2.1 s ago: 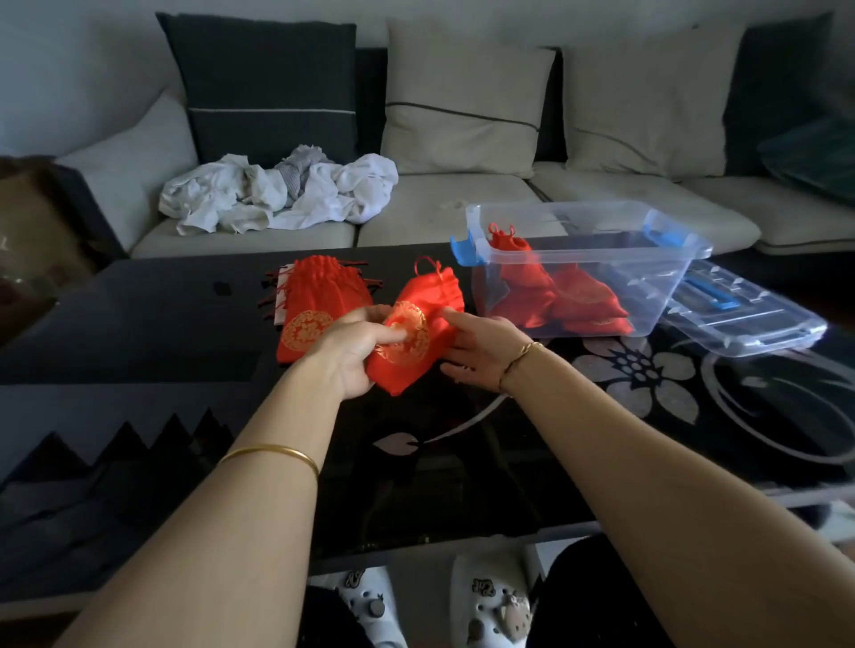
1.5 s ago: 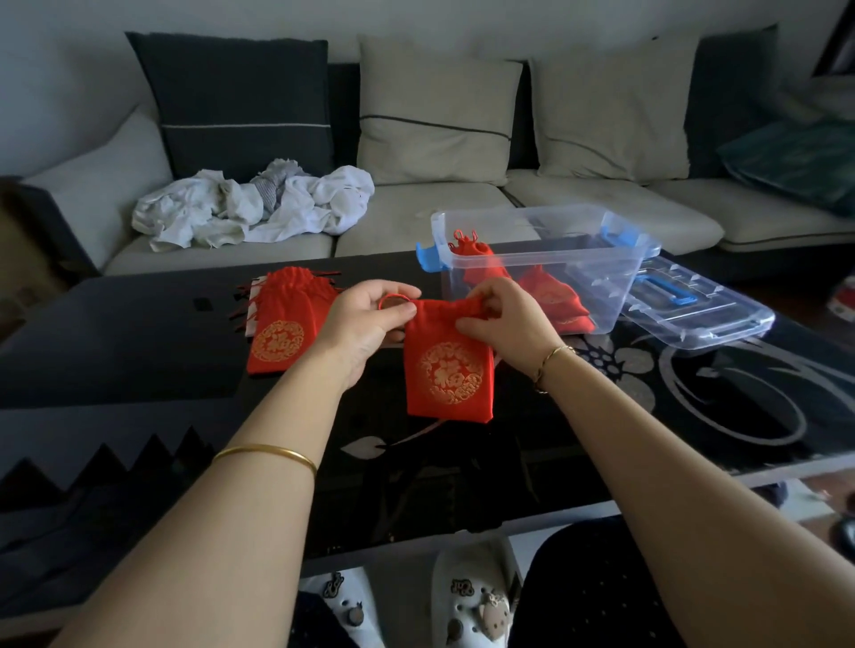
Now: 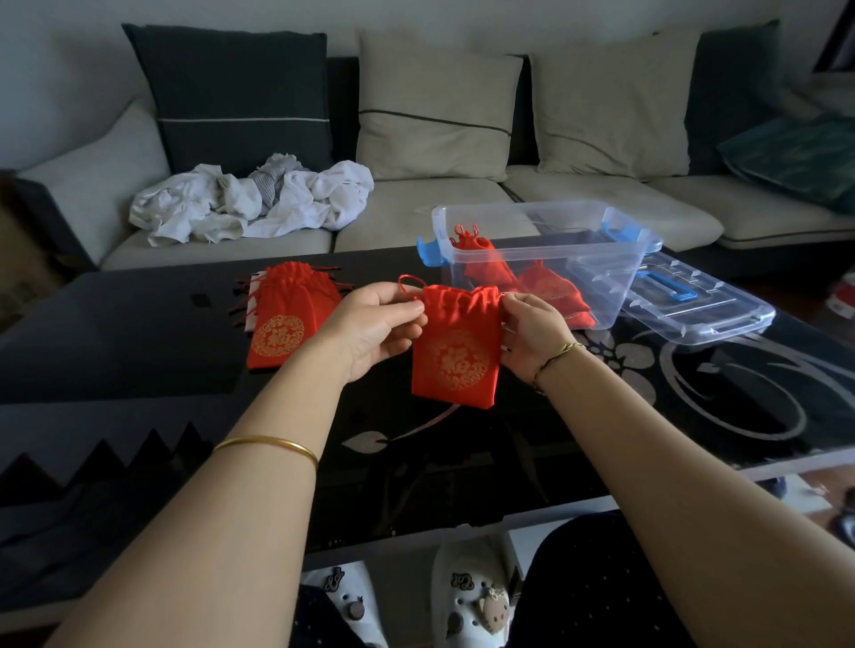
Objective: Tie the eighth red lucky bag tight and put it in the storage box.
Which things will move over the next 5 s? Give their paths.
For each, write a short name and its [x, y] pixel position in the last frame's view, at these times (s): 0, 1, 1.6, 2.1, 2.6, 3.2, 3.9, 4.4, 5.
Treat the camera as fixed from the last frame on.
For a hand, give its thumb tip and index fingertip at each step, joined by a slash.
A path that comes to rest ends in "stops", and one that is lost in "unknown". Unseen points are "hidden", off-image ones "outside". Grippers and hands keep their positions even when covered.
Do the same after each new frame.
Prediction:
red drawstring bag with gold emblem: [457, 347] [452, 343] [457, 343] [457, 343] [456, 342] [445, 335] [437, 342] [449, 369] [456, 366]
left hand: [423, 306]/[428, 296] [393, 289]/[390, 297] [403, 295]/[404, 294] [394, 296]/[406, 287] [387, 290]/[398, 295] [343, 285]/[359, 302] [382, 218]/[390, 237] [461, 263]/[460, 269] [451, 258]/[458, 260]
right hand: [499, 298]/[495, 300] [502, 305]/[502, 305] [506, 303]/[503, 302] [506, 300]/[503, 302] [502, 297]/[498, 298] [527, 285]/[519, 298] [524, 242]/[511, 258] [473, 214]/[456, 244] [473, 253]/[466, 269]

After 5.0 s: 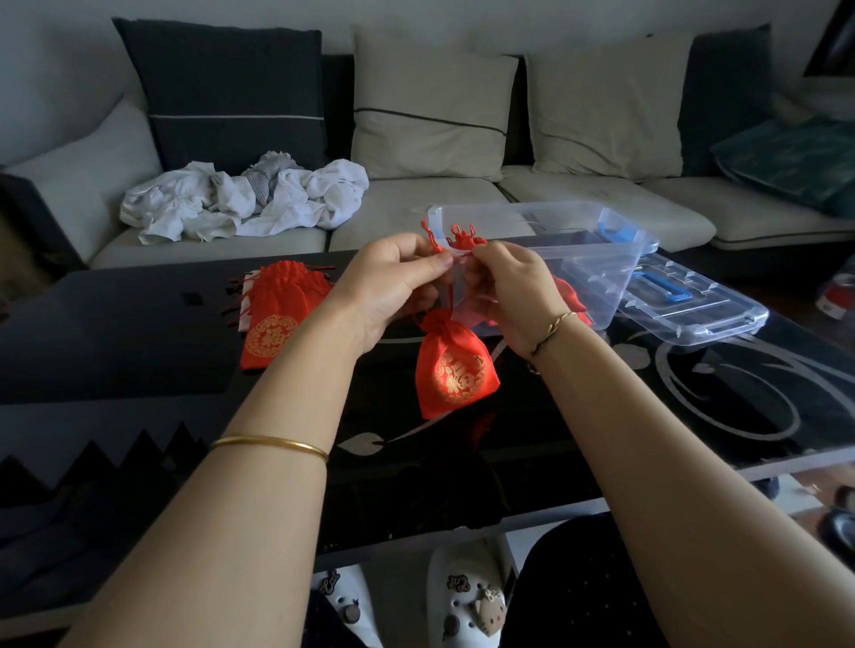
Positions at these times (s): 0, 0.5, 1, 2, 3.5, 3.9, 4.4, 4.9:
red drawstring bag with gold emblem: [454, 367] [433, 346] [417, 375] [425, 343] [433, 370] [433, 359] [431, 354] [452, 355]
left hand: [449, 258]/[456, 260] [432, 268]/[443, 247] [431, 247]/[449, 211] [381, 255]/[382, 266] [427, 285]/[426, 289] [411, 273]/[414, 268] [447, 280]/[449, 273] [426, 276]/[426, 281]
right hand: [470, 253]/[464, 270] [471, 262]/[465, 277] [431, 275]/[427, 282] [491, 285]/[490, 288] [433, 300]/[430, 288] [440, 292]/[435, 300] [447, 286]/[455, 293] [468, 290]/[465, 293]

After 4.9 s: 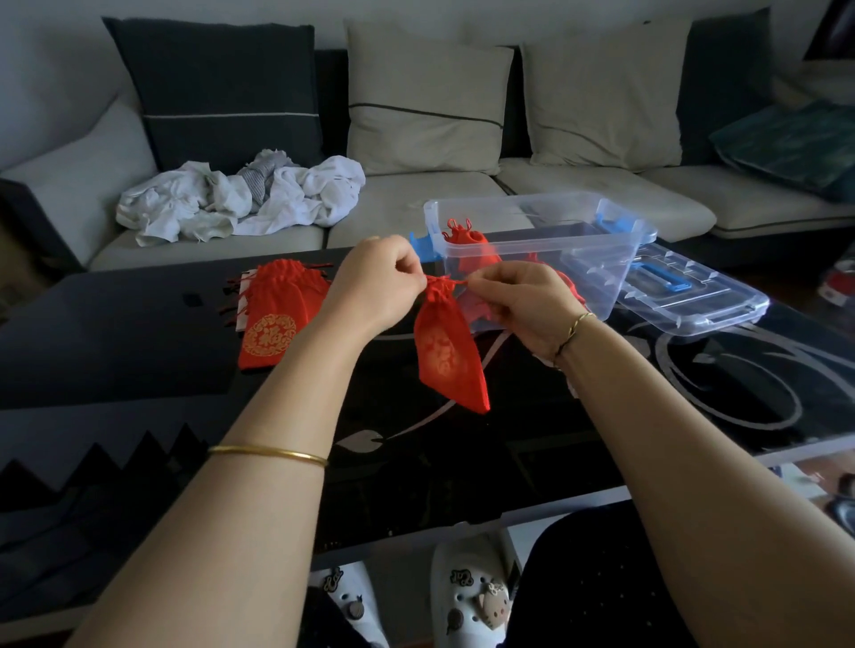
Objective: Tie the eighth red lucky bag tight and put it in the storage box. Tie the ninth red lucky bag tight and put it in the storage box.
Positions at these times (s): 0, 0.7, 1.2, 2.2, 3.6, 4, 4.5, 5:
red drawstring bag with gold emblem: [449, 350] [490, 325] [535, 220] [545, 277] stops
red drawstring bag with gold emblem: [275, 319] [275, 319] [275, 319] [279, 319] [422, 366] [444, 361] [446, 348] [437, 340]
left hand: [421, 272]/[421, 277] [443, 252]/[456, 257] [419, 200]/[433, 197] [244, 346]/[241, 334] [395, 323]/[390, 317] [368, 318]/[378, 317] [350, 289]/[349, 320] [365, 229]/[381, 247]
right hand: [464, 285]/[461, 288] [501, 319]/[505, 300] [553, 208]/[562, 207] [287, 372]/[288, 359] [475, 325]/[467, 340] [514, 289]/[500, 307] [530, 279]/[515, 301] [532, 255]/[515, 267]

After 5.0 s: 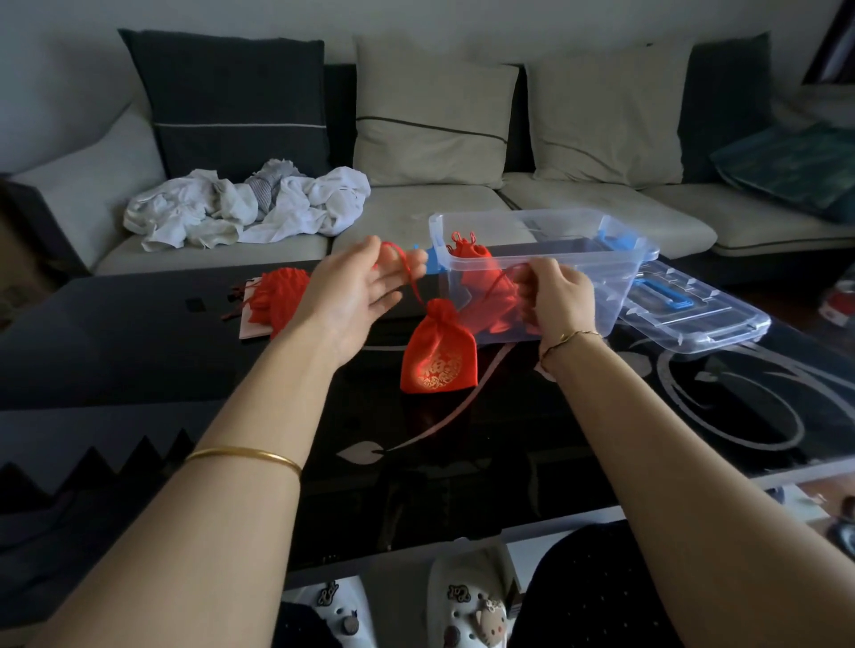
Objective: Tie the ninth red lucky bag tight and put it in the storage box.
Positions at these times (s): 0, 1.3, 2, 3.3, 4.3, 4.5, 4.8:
red drawstring bag with gold emblem: [440, 353] [440, 367] [452, 374] [484, 373] [432, 377] [452, 370] [449, 358]
left hand: [372, 242]/[387, 259] [444, 287]/[451, 277] [433, 274]/[443, 268] [452, 297]/[454, 302] [431, 276]/[432, 264] [447, 288]/[449, 282] [446, 288]/[446, 283]
right hand: [536, 270]/[519, 282] [458, 294]/[452, 309] [458, 278]/[450, 298] [469, 273]/[453, 294] [446, 295]/[447, 312] [450, 293]/[450, 309] [449, 290]/[448, 300]

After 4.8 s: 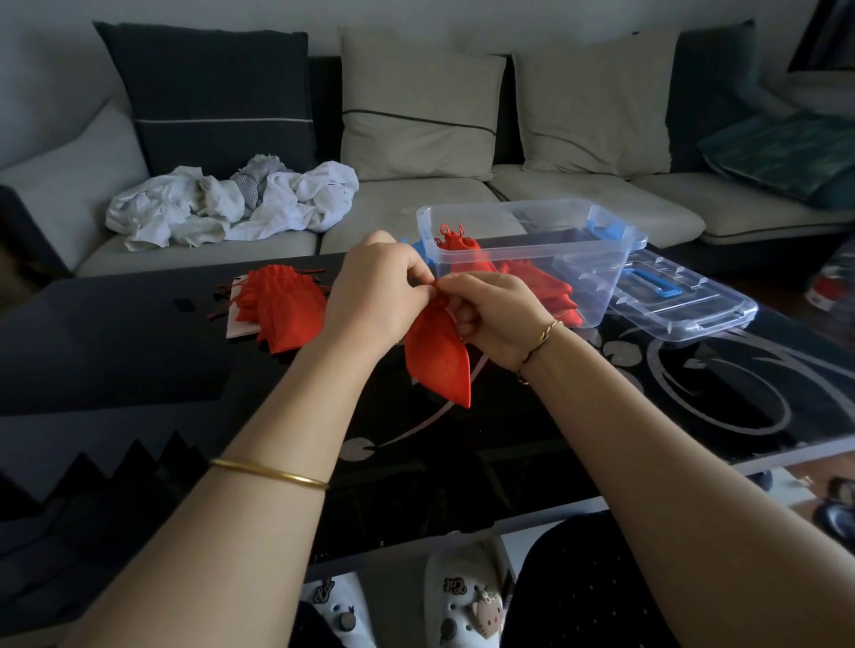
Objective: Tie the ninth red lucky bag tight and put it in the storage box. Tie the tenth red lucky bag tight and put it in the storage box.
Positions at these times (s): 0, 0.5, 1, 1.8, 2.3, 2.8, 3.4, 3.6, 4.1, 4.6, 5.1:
red drawstring bag with gold emblem: [438, 351] [450, 368] [450, 336] [545, 205] [538, 280] stops
small plain red drawstring bag: [293, 318] [293, 318] [293, 318] [293, 318] [293, 318] [292, 312] [309, 363] [309, 368] [419, 359] [422, 375] [409, 358]
red drawstring bag with gold emblem: hidden hidden hidden hidden hidden [260, 288] [235, 355] [223, 377] [249, 383] stops
left hand: [434, 281]/[434, 276] [419, 277]/[419, 292] [437, 264]/[441, 274] [464, 214]/[473, 216] [352, 244]/[361, 236] [268, 328]/[279, 325] [290, 365]/[289, 369] [316, 362]/[306, 369] [406, 345]/[400, 318] [410, 353]/[416, 334] [372, 324]/[364, 302]
right hand: [437, 283]/[436, 293] [455, 297]/[451, 304] [458, 331]/[486, 293] [575, 193]/[572, 194] [543, 209]/[536, 211] [313, 336]/[315, 322] [330, 383]/[334, 379] [334, 389]/[339, 388] [431, 359]/[426, 347] [450, 360]/[425, 346] [463, 335]/[458, 338]

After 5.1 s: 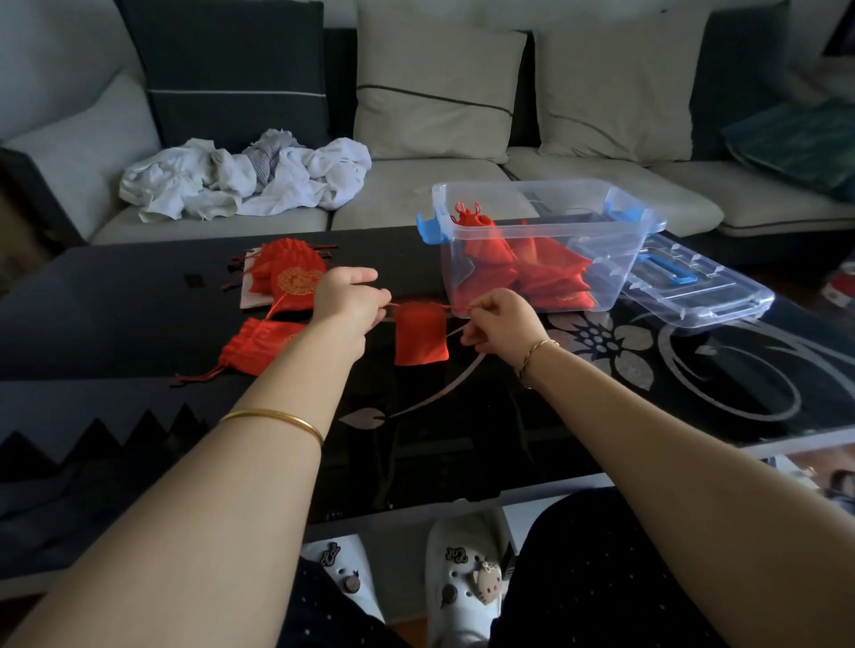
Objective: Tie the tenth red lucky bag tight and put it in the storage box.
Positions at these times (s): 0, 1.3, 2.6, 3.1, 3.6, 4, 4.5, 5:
small plain red drawstring bag: [421, 333] [425, 327] [451, 371] [435, 359] [434, 354] [425, 372] [433, 344] [433, 328]
left hand: [385, 297]/[378, 276] [322, 289]/[326, 305] [458, 269]/[458, 275] [446, 259]/[448, 261] [440, 278]/[452, 261] [434, 272]/[448, 248] [395, 267]/[404, 282] [358, 266]/[377, 266]
right hand: [475, 312]/[470, 315] [507, 300]/[500, 301] [448, 216]/[445, 254] [457, 246]/[458, 274] [455, 270]/[436, 279] [438, 291]/[421, 306] [481, 258]/[488, 278] [501, 282]/[503, 294]

